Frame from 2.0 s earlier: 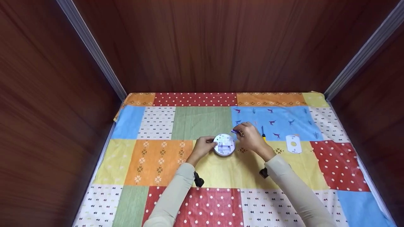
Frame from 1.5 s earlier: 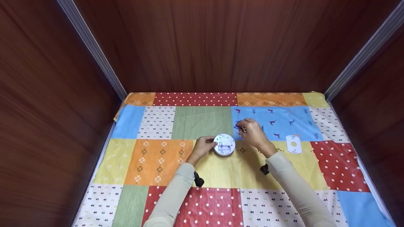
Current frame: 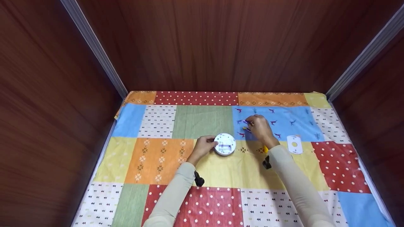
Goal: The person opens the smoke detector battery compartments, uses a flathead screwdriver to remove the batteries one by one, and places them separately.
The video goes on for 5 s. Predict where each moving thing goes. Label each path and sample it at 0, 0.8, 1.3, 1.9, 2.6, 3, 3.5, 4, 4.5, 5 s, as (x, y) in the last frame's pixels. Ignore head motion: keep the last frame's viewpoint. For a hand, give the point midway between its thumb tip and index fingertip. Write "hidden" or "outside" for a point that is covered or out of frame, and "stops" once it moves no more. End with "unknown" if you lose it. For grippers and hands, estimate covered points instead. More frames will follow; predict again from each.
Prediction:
right hand: (250, 121) (253, 122) (255, 124) (255, 125) (255, 125) (256, 123) (258, 121) (264, 120) (274, 121) (285, 123)

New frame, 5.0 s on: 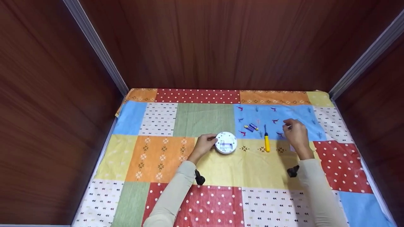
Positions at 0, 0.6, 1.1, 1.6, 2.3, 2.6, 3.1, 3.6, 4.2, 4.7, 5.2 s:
white mounting plate: (292, 148) (292, 148) (292, 148) (296, 142) (296, 142) (295, 142) (294, 138) (291, 133) (280, 129) (263, 130) (249, 134)
right hand: (287, 121) (298, 128) (300, 135) (298, 143) (301, 144) (301, 144) (304, 138) (301, 131) (289, 127) (271, 127) (255, 127)

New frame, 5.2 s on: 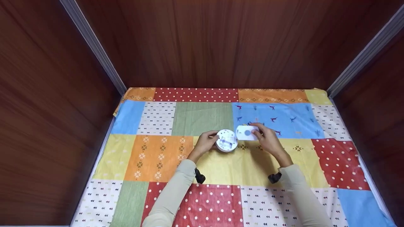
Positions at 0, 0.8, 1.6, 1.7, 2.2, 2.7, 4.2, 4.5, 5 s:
white mounting plate: (247, 132) (233, 141) (230, 141) (230, 141) (229, 141) (230, 138) (229, 136) stops
right hand: (254, 126) (238, 132) (236, 131) (236, 130) (235, 132) (237, 130) stops

